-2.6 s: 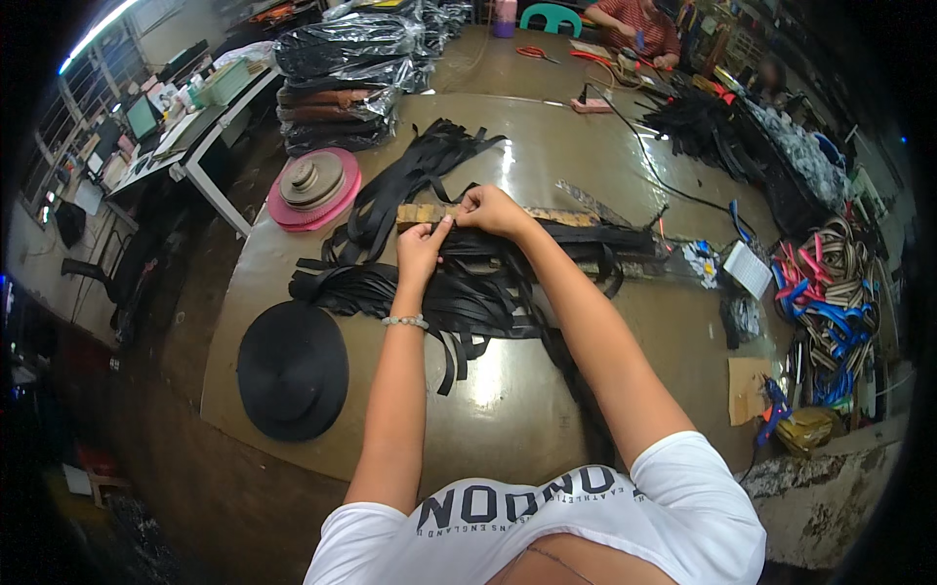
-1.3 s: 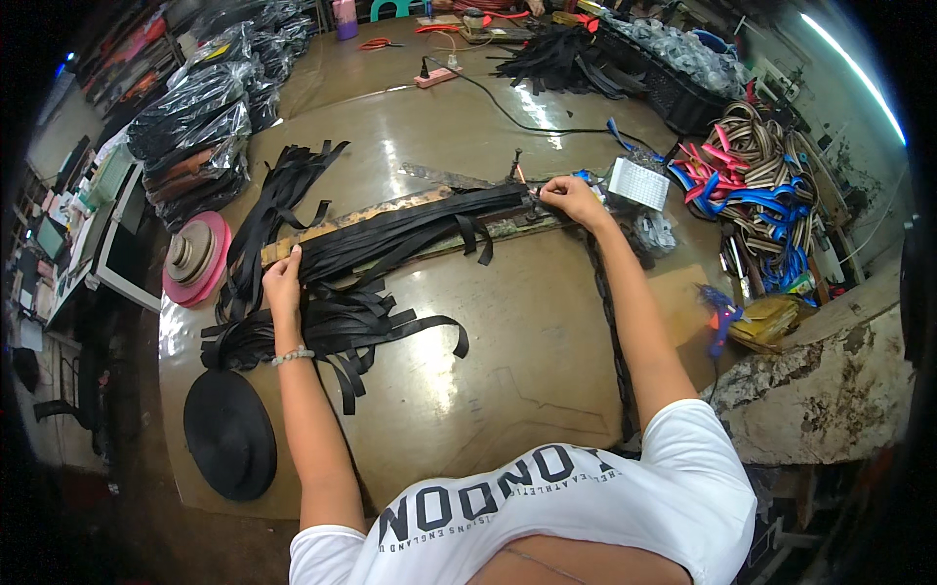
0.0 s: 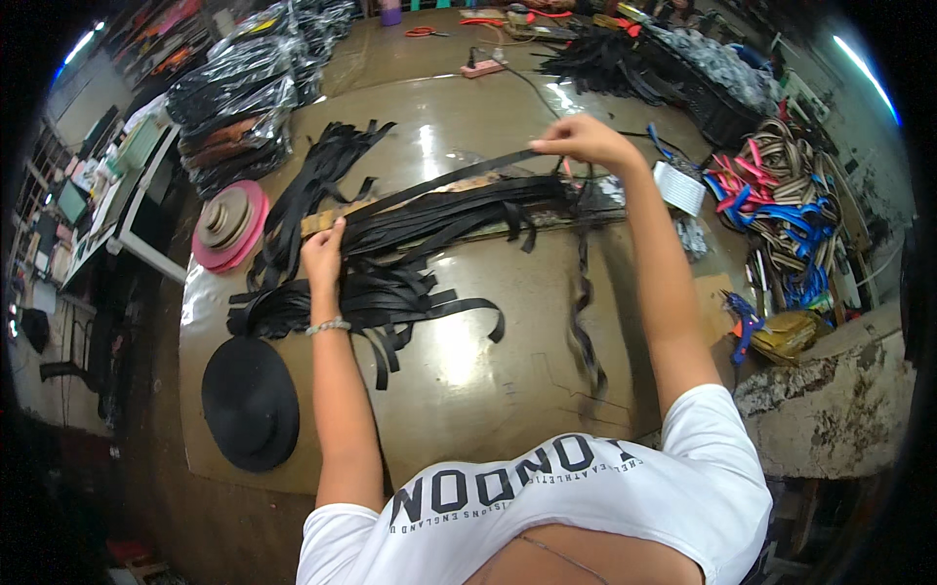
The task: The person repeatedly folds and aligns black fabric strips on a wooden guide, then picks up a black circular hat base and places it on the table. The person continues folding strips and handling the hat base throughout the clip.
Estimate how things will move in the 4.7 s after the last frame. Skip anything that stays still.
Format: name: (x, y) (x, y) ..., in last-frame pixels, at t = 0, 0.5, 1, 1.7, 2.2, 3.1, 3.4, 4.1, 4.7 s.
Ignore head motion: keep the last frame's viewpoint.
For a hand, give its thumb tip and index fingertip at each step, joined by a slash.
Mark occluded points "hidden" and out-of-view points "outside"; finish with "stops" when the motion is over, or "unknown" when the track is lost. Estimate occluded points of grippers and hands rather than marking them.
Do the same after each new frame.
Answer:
thick bundle of black strips: (439, 215) (437, 215) (420, 226) (417, 226) (437, 216) (441, 213) (444, 213) (450, 217) (358, 188)
long loose black webbing strap: (581, 227) (587, 226) (488, 203) (397, 207) (487, 180) (596, 198) hidden hidden hidden
left hand: (340, 217)/(342, 235) (339, 220)/(340, 234) (345, 222)/(350, 232) (344, 217)/(350, 233) (336, 220)/(340, 234) (342, 216)/(340, 235) (342, 218)/(339, 235) (355, 219)/(350, 224) (271, 145)/(260, 146)
right hand: (531, 152)/(546, 158) (580, 187)/(587, 191) (440, 187)/(438, 185) (368, 208)/(378, 205) (586, 154)/(596, 165) (611, 205)/(616, 212) (639, 254)/(642, 245) (387, 248)/(383, 215) (393, 218)/(391, 196)

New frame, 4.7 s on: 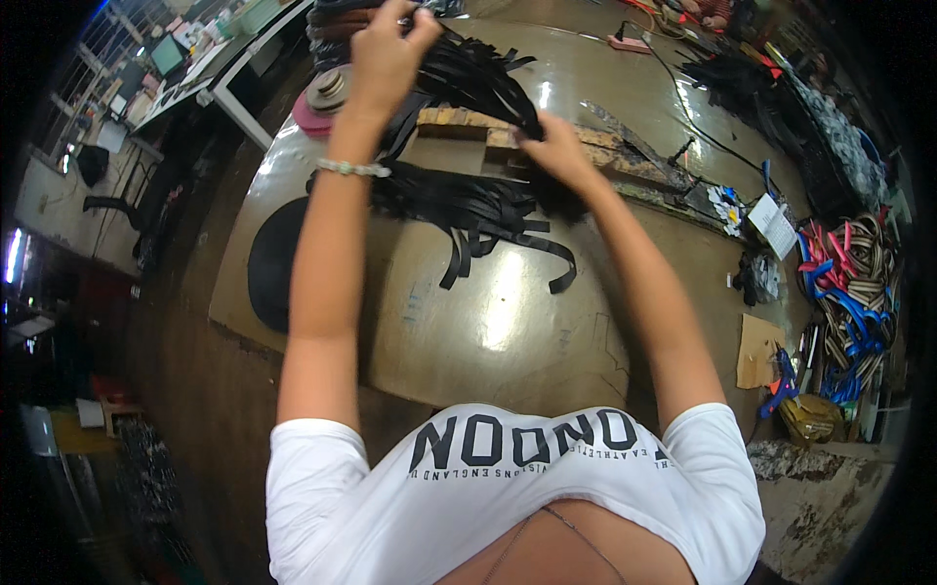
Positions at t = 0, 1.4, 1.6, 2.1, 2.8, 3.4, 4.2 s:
small roll of black webbing: (274, 263) (501, 309) (595, 344) (612, 340) (598, 346) (553, 329) (700, 381)
left hand: (428, 22)/(414, 22) (466, 296)/(430, 289) (577, 335)/(553, 304) (578, 340)/(590, 325) (595, 348)/(593, 332) (530, 332)/(535, 312) (478, 231)/(487, 229)
right hand: (515, 136)/(519, 117) (560, 274)/(538, 255) (638, 324)/(626, 294) (653, 339)/(650, 328) (615, 347)/(613, 337) (782, 203)/(783, 201) (674, 355)/(671, 322)

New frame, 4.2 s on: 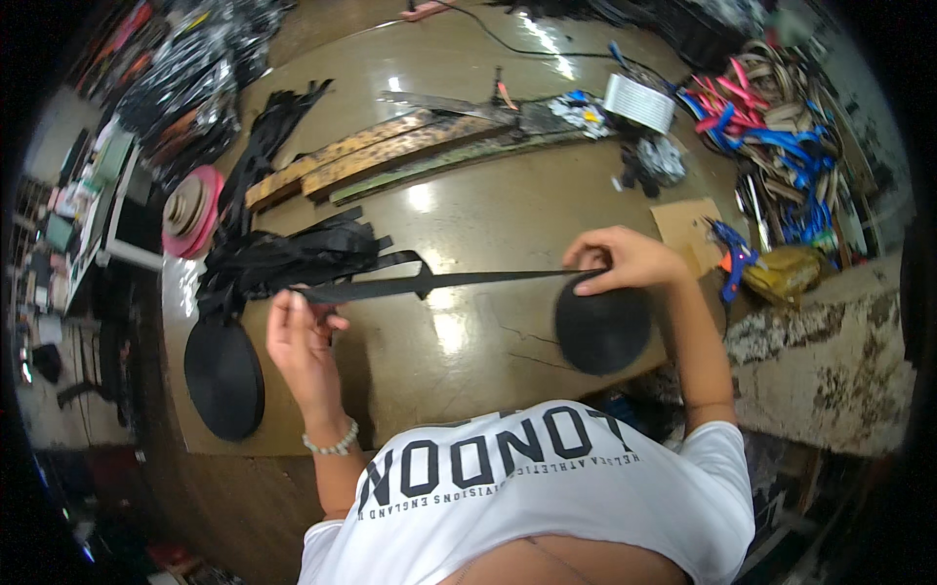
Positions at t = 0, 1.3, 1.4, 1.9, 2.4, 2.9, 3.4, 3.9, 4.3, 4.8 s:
small roll of black webbing: (602, 323) hidden hidden (573, 263) stops
slim bundle of black strips: hidden (391, 141) (395, 145) (395, 143) (388, 147) (394, 142) (360, 155) (382, 148) (395, 143) (383, 147)
left hand: (297, 297)/(306, 289) (281, 187)/(288, 197) stops
right hand: (573, 300)/(557, 266) (530, 112)/(539, 117) (543, 115)/(558, 116) (287, 173)/(299, 169) (395, 112)/(422, 109) (536, 114)/(543, 118) (297, 157)/(313, 155) (370, 126)/(391, 121) (536, 106)/(547, 112) (472, 69)/(479, 73)

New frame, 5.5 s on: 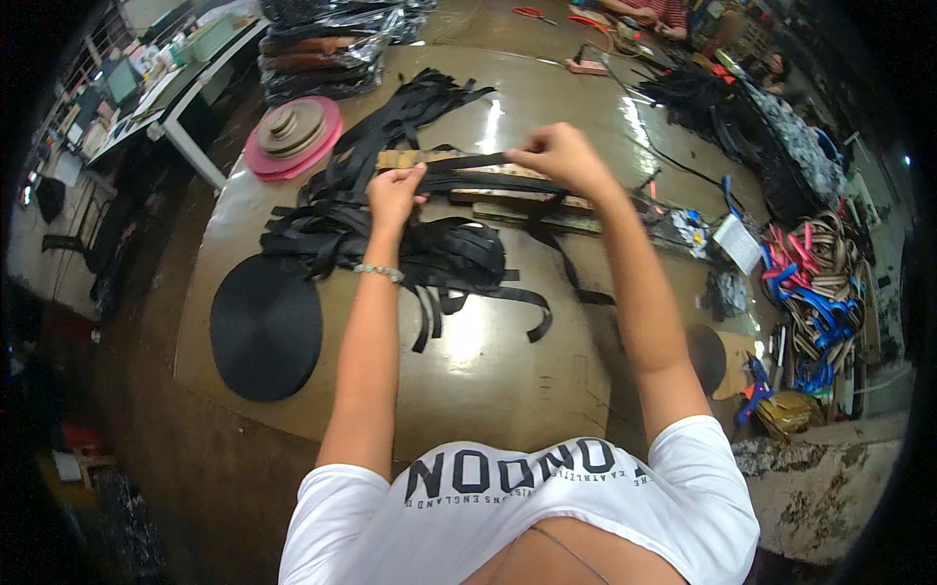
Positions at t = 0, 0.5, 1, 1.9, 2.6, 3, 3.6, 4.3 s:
slim bundle of black strips: (515, 184) (535, 184) (529, 184) (525, 181) (528, 183) (512, 184) (505, 193) (536, 187)
right hand: (515, 158)/(533, 162) (656, 214)/(658, 219) (637, 179)/(638, 181) (611, 176)/(626, 187) (666, 212)/(670, 220) (498, 126)/(505, 128) (481, 172)/(505, 172) (664, 217)/(672, 230)

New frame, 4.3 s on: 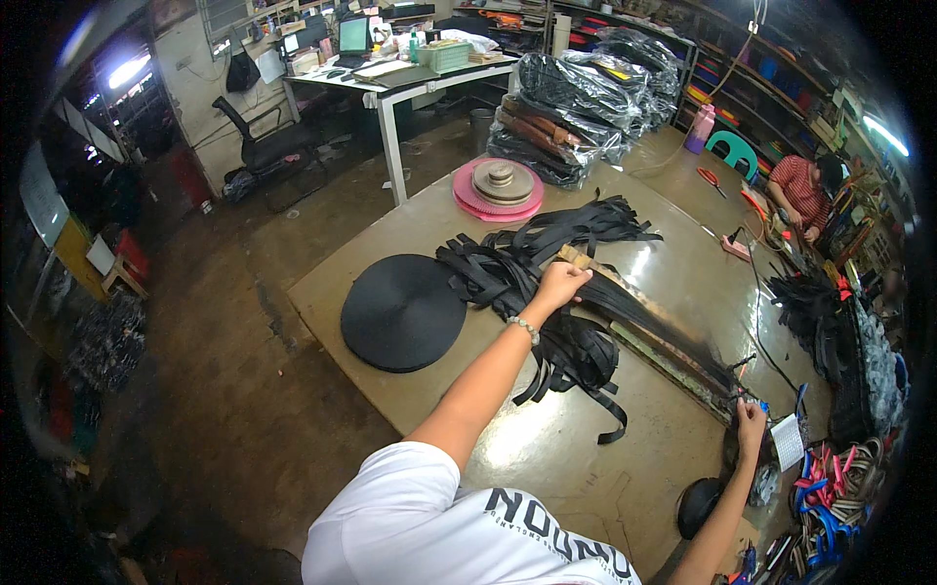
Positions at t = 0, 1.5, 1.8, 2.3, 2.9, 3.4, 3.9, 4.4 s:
slim bundle of black strips: (659, 332) (651, 328) (654, 329) (645, 318) (660, 334) (651, 328) (648, 326) (650, 307)
left hand: (591, 272)/(585, 282) (587, 270)/(573, 278) (589, 271)/(574, 281) (596, 274)/(583, 281) (588, 273)/(577, 281) (577, 267)/(572, 274) (581, 268)/(572, 274) (631, 250)/(616, 250)
right hand: (741, 401)/(742, 415) (763, 382)/(760, 389) (738, 395)/(734, 404) (744, 311)/(746, 312) (596, 268)/(601, 273) (758, 385)/(756, 391) (731, 399)/(731, 410) (681, 372)/(729, 329)

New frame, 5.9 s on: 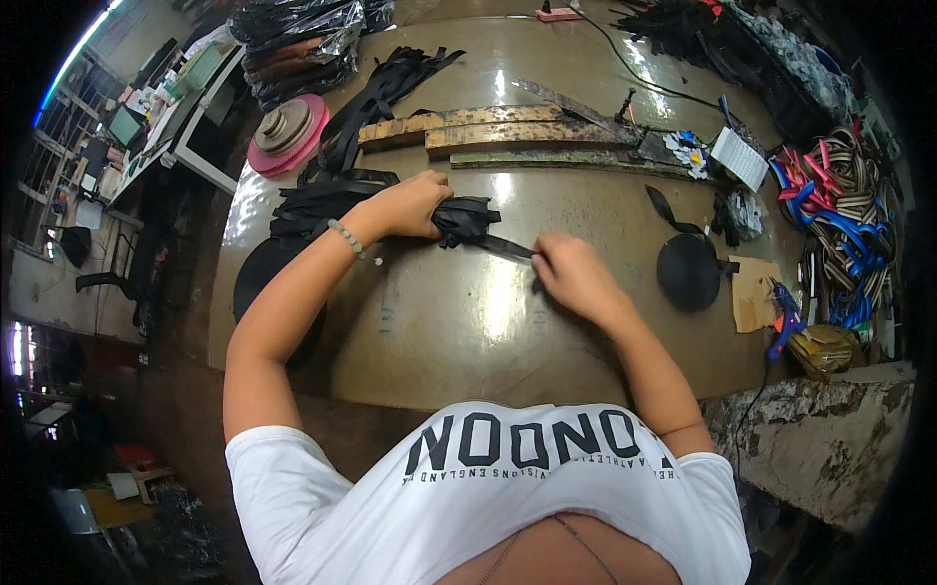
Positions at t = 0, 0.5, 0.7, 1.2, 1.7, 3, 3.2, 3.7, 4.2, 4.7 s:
small roll of black webbing: (688, 272) (688, 272) (688, 272) (688, 272) (688, 272) (690, 266) (693, 277) (681, 275) (652, 266) (633, 263)
large bunch of black strips: (388, 212) (368, 164) (341, 162) (342, 158) (375, 163) hidden hidden hidden hidden hidden
single black tying strip: (509, 247) (613, 120) (615, 85) (542, 238) hidden hidden hidden hidden hidden hidden
left hand: (438, 228)/(442, 202) (400, 166)/(407, 153) (360, 134)/(357, 140) (311, 62)/(336, 61) (343, 69)/(359, 61) (669, 282)/(698, 254) (673, 330)/(715, 290) (675, 327)/(702, 299) (650, 314)/(675, 290) (638, 330)/(675, 307)
right hand: (540, 259)/(541, 252) (800, 154)/(785, 132) unknown

